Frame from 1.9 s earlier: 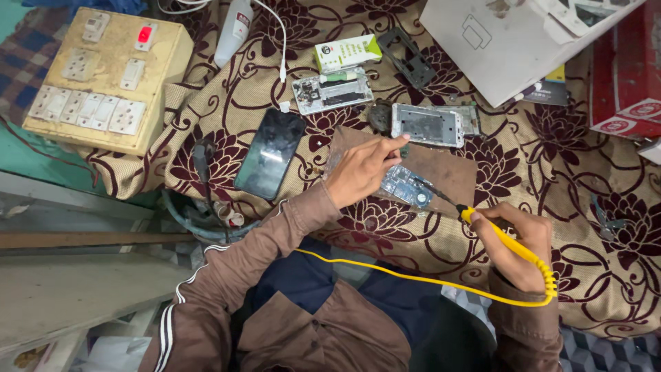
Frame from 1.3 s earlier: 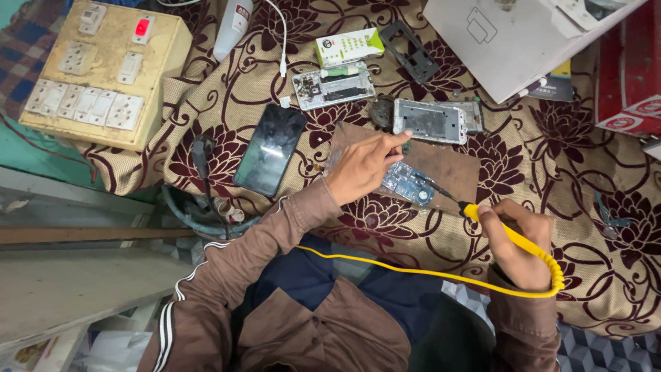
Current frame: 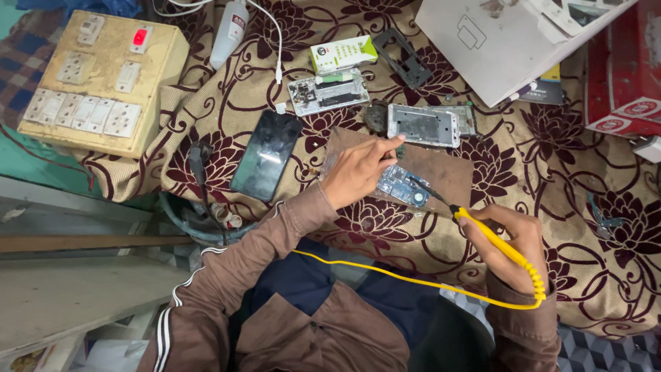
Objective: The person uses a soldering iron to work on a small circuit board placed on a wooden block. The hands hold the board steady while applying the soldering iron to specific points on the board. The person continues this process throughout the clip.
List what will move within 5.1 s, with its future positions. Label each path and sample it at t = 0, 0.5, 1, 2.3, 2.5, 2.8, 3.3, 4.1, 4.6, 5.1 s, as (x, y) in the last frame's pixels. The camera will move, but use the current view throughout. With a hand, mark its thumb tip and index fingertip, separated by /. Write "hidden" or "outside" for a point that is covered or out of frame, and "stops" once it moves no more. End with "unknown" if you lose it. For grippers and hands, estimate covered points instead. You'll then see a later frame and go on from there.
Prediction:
right hand: (463, 224)/(471, 217) (473, 214)/(472, 223) (478, 214)/(475, 219) (472, 220)/(472, 228) (470, 225)/(469, 222) (473, 218)/(475, 228) (474, 223)/(471, 228) (476, 228)/(475, 225) (478, 224)/(480, 227) (478, 222)/(480, 232)

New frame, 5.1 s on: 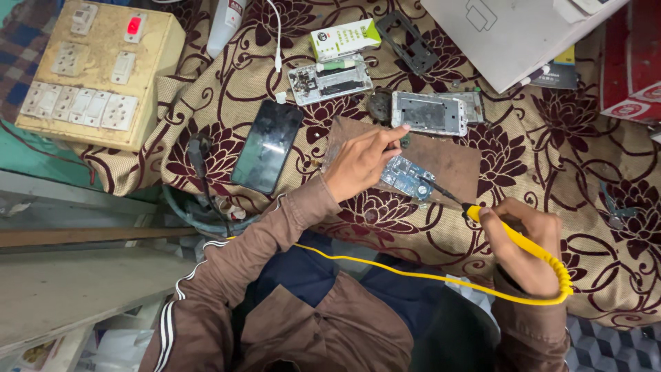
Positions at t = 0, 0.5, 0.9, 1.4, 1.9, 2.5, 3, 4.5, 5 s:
right hand: (485, 213)/(487, 223) (484, 219)/(485, 227) (485, 230)/(479, 222) (484, 229)/(485, 221) (481, 220)/(483, 222) (483, 218)/(486, 221) (482, 222)/(483, 216) (486, 219)/(491, 223) (478, 221)/(482, 221)

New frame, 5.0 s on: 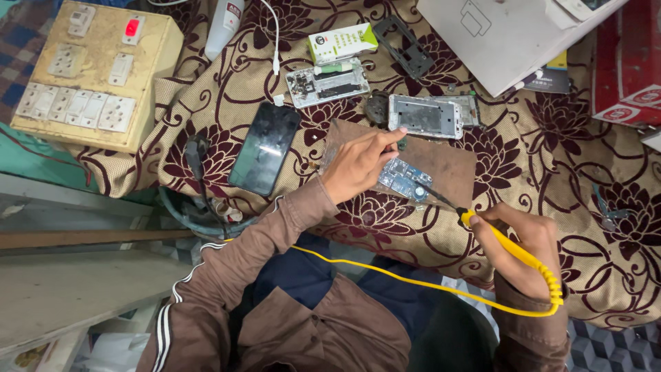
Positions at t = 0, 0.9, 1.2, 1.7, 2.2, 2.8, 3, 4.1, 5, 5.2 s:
right hand: (474, 223)/(478, 223) (475, 221)/(479, 223) (481, 226)/(479, 222) (476, 220)/(478, 218) (473, 214)/(476, 221) (474, 214)/(478, 223) (472, 214)/(477, 223) (472, 220)/(472, 219) (485, 207)/(488, 221) (483, 208)/(487, 222)

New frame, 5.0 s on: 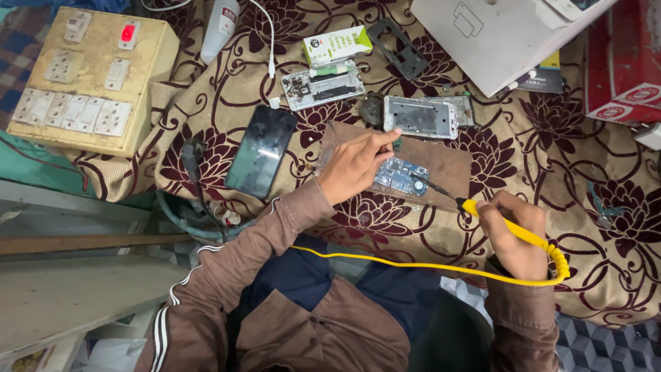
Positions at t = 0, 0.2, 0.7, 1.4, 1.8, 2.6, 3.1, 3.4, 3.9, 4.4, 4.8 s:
right hand: (482, 207)/(485, 220) (479, 207)/(484, 222) (473, 211)/(479, 226) (472, 213)/(476, 225) (472, 210)/(477, 224) (469, 209)/(477, 227) (470, 213)/(474, 223) (468, 214)/(471, 221) (472, 211)/(473, 217) (476, 210)/(476, 213) (474, 206)/(477, 217)

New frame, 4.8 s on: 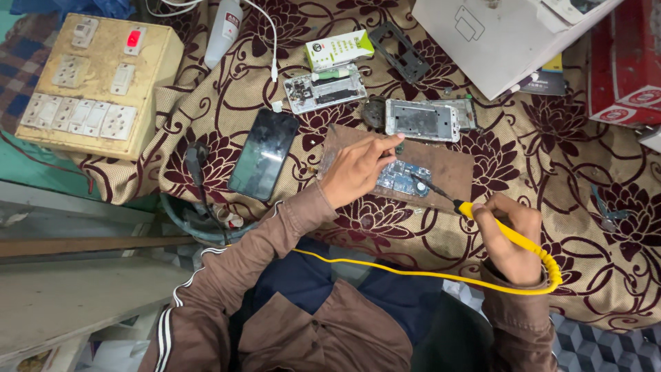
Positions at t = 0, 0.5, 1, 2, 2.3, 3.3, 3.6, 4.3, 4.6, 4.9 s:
yellow soldering iron: (472, 212) (467, 217) (466, 219) (471, 215) (472, 213) (480, 216) (480, 217) (481, 214) (478, 220) (478, 224)
right hand: (477, 209)/(479, 220) (471, 213)/(477, 229) (468, 216)/(473, 227) (468, 224)/(475, 216) (473, 217)/(477, 212) (480, 219)/(482, 214) (478, 219)/(482, 212) (478, 222)/(478, 214) (478, 231)/(477, 220) (479, 235)/(479, 226)

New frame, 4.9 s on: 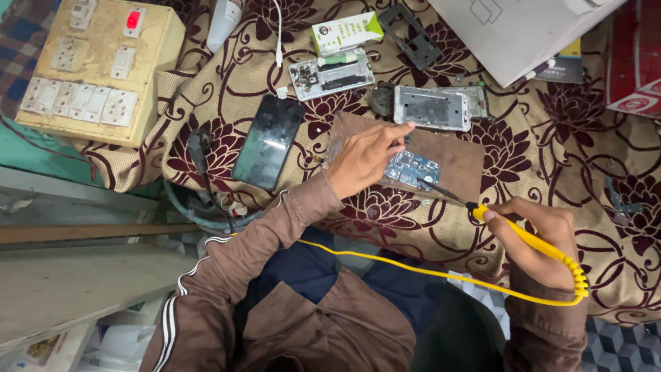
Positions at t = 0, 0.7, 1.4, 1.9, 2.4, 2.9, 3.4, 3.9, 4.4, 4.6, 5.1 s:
yellow soldering iron: (486, 216) (487, 217) (490, 215) (491, 211) (489, 213) (506, 213) (494, 212) (492, 214) stops
right hand: (487, 226)/(487, 218) (491, 218)/(493, 216) (491, 224)/(487, 217) (493, 216)/(490, 208) (493, 220)/(492, 214) (511, 207)/(512, 214) (495, 212)/(501, 214) (494, 210)/(499, 211) (493, 214)/(495, 212) (490, 219)/(487, 209) (486, 220)/(482, 211)

